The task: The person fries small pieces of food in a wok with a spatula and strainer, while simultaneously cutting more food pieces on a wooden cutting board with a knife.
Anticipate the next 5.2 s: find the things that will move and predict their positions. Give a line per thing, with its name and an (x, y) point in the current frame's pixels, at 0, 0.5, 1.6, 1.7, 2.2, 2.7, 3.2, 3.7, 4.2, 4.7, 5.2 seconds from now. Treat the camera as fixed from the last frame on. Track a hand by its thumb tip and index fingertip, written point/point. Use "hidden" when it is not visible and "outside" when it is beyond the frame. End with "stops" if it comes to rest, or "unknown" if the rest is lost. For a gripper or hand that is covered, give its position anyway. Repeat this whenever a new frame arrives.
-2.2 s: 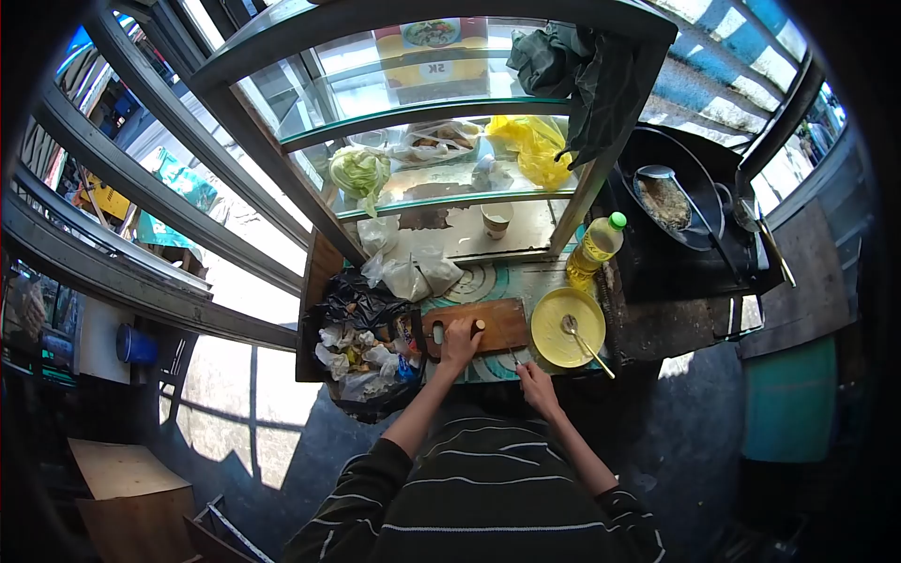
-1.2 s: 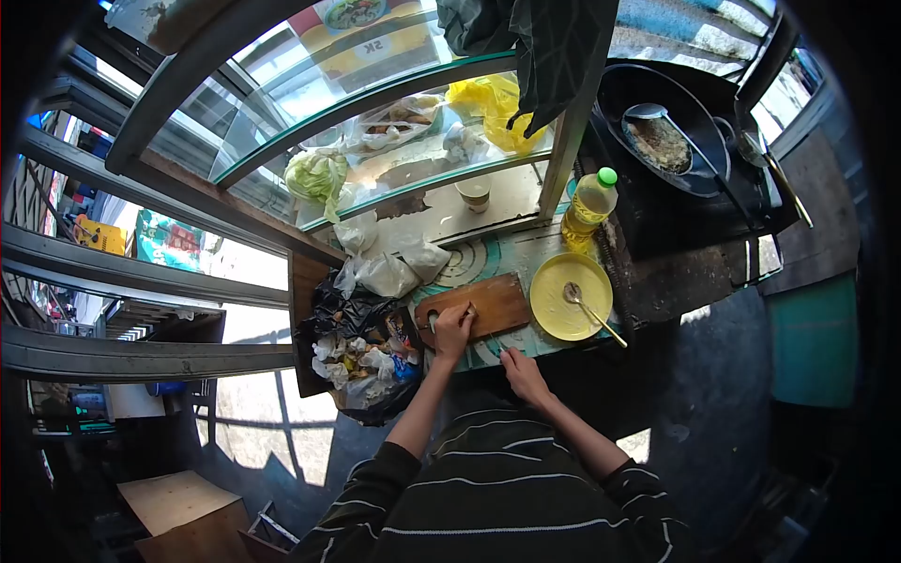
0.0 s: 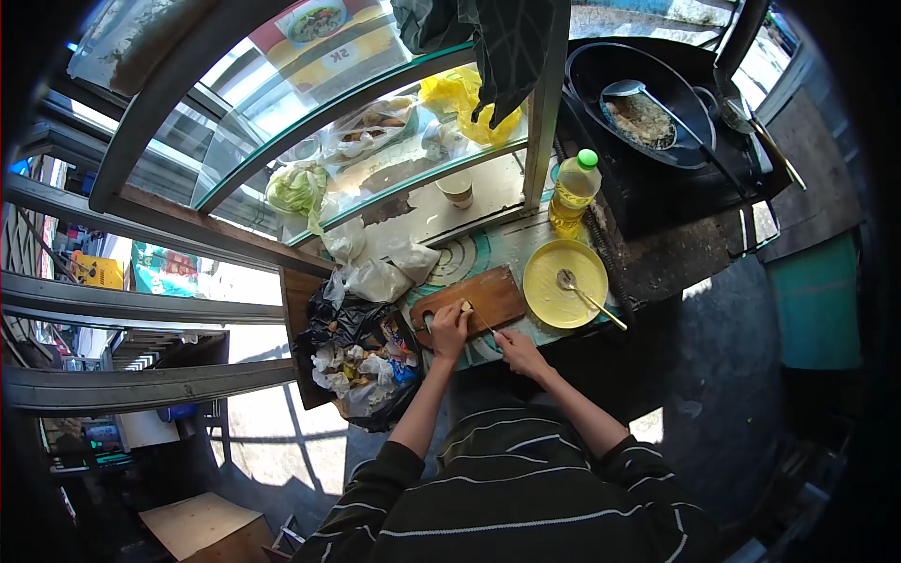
kitchen knife with teal handle: (487, 325) (484, 324) (493, 345) (492, 345) (493, 344) (494, 344) (491, 342) (490, 333) (488, 328) stops
right hand: (496, 334)/(500, 345) (497, 338)/(495, 353) (507, 354)/(507, 364) (506, 355)/(508, 362) (509, 356)/(511, 359) (509, 357)/(511, 359) (506, 353)/(508, 357) (500, 344)/(503, 350) (497, 337)/(502, 347) (496, 341)/(494, 356) (493, 343)/(490, 357)

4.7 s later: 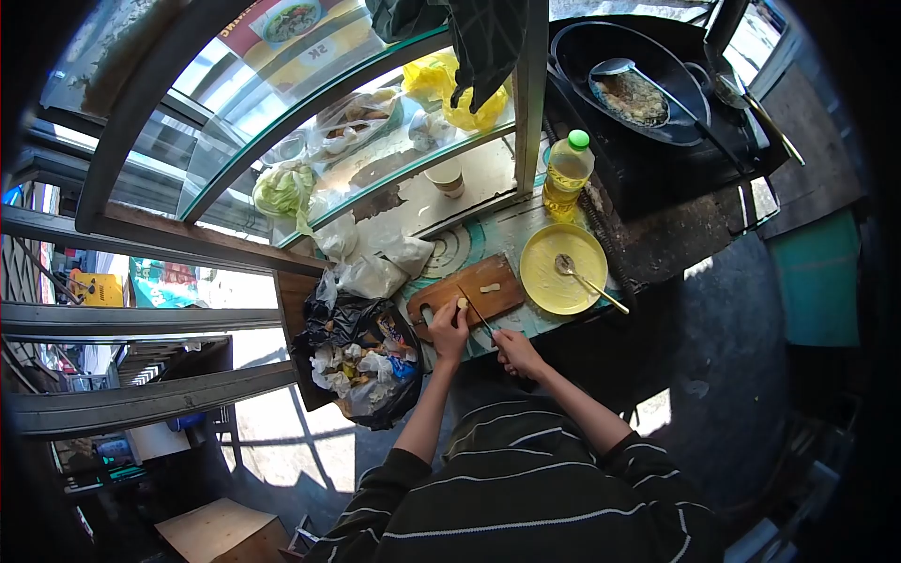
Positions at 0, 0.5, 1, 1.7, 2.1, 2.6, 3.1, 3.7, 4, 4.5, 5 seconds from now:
kitchen knife with teal handle: (481, 318) (481, 321) (500, 326) (488, 334) (485, 329) (482, 329) (485, 334) (481, 334) (482, 330) (475, 327) (474, 325)
right hand: (496, 332)/(495, 347) (492, 334)/(491, 348) (514, 338)/(514, 354) (502, 346)/(506, 350) (498, 342)/(503, 347) (493, 338)/(498, 346) (498, 348)/(498, 362) (495, 347)/(501, 348) (496, 346)/(503, 348) (491, 343)/(499, 345) (490, 338)/(497, 343)

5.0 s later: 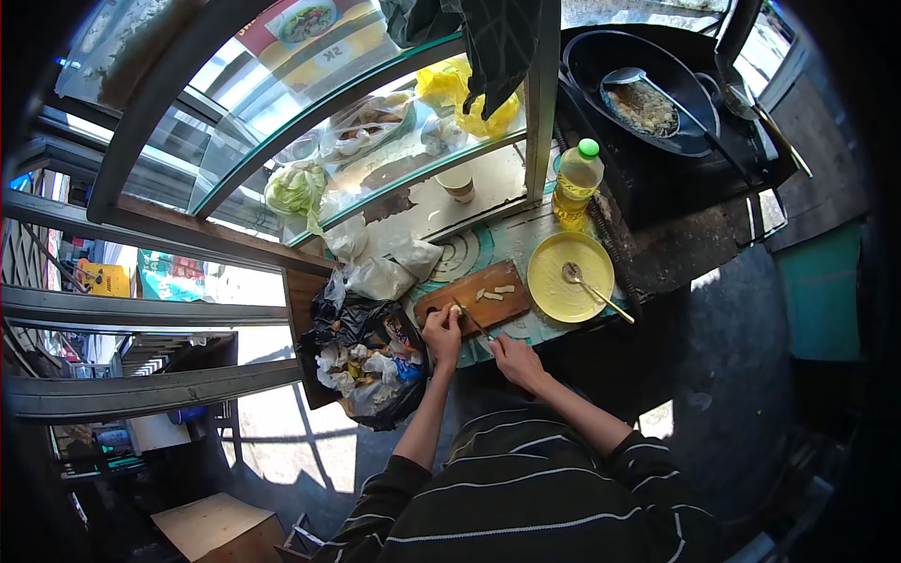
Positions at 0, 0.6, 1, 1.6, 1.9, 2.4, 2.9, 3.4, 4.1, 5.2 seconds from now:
kitchen knife with teal handle: (480, 329) (479, 326) (487, 328) (495, 338) (493, 337) (486, 325) (490, 332) (497, 335) (495, 341) (491, 331)

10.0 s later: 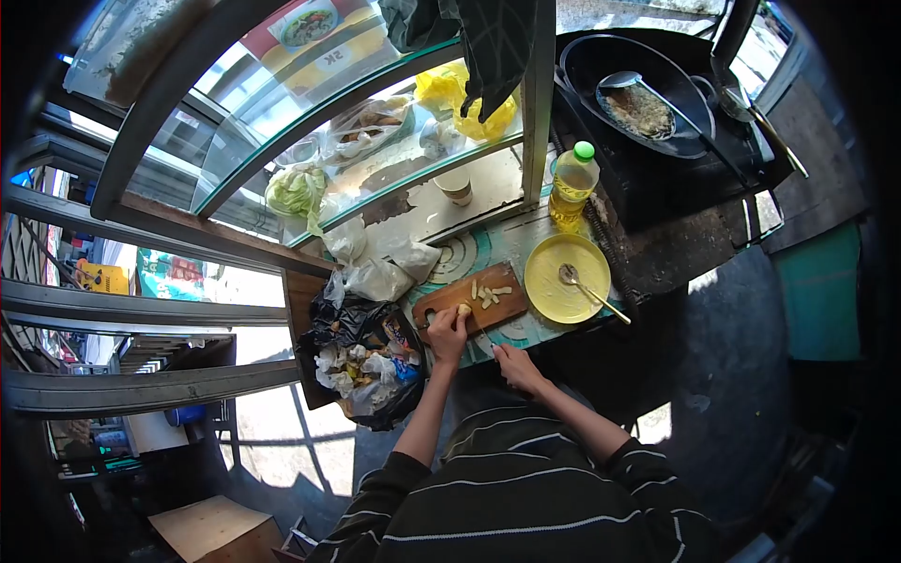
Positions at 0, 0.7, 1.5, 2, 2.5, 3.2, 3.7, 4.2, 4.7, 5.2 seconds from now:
right hand: (497, 348)/(501, 360) (506, 352)/(509, 358) (502, 347)/(507, 355) (502, 351)/(506, 368) (516, 352)/(515, 368) (507, 358)/(515, 359) (514, 350)/(520, 354) stops

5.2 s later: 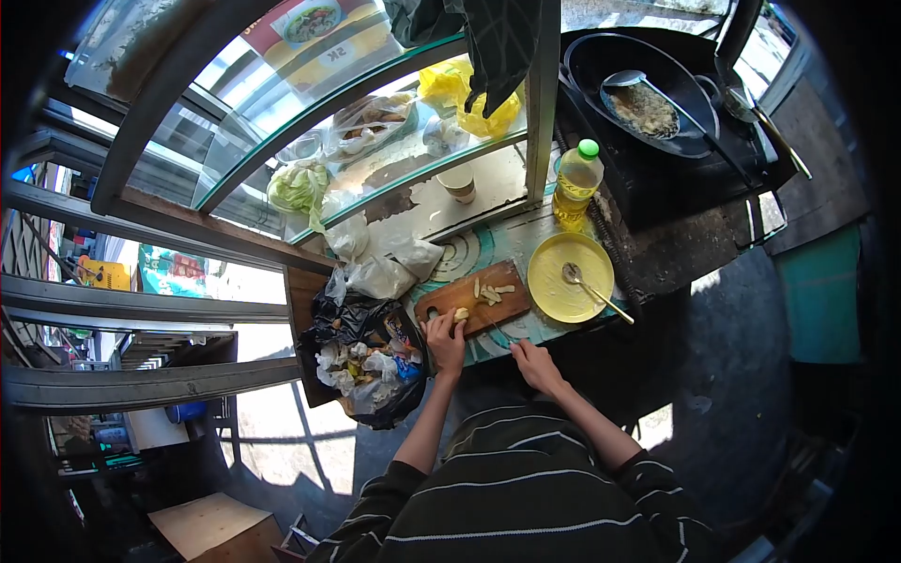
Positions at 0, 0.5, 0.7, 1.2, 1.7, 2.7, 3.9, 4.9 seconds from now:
kitchen knife with teal handle: (504, 334) (490, 340) (489, 340) (488, 336) (494, 339) (483, 335) (482, 330) (471, 331)
right hand: (513, 346)/(519, 352) (504, 358)/(514, 357) (501, 356)/(511, 357) (500, 351)/(508, 354) (506, 349)/(510, 356) (498, 349)/(506, 352) (496, 345)/(504, 348) (486, 350)/(497, 346)

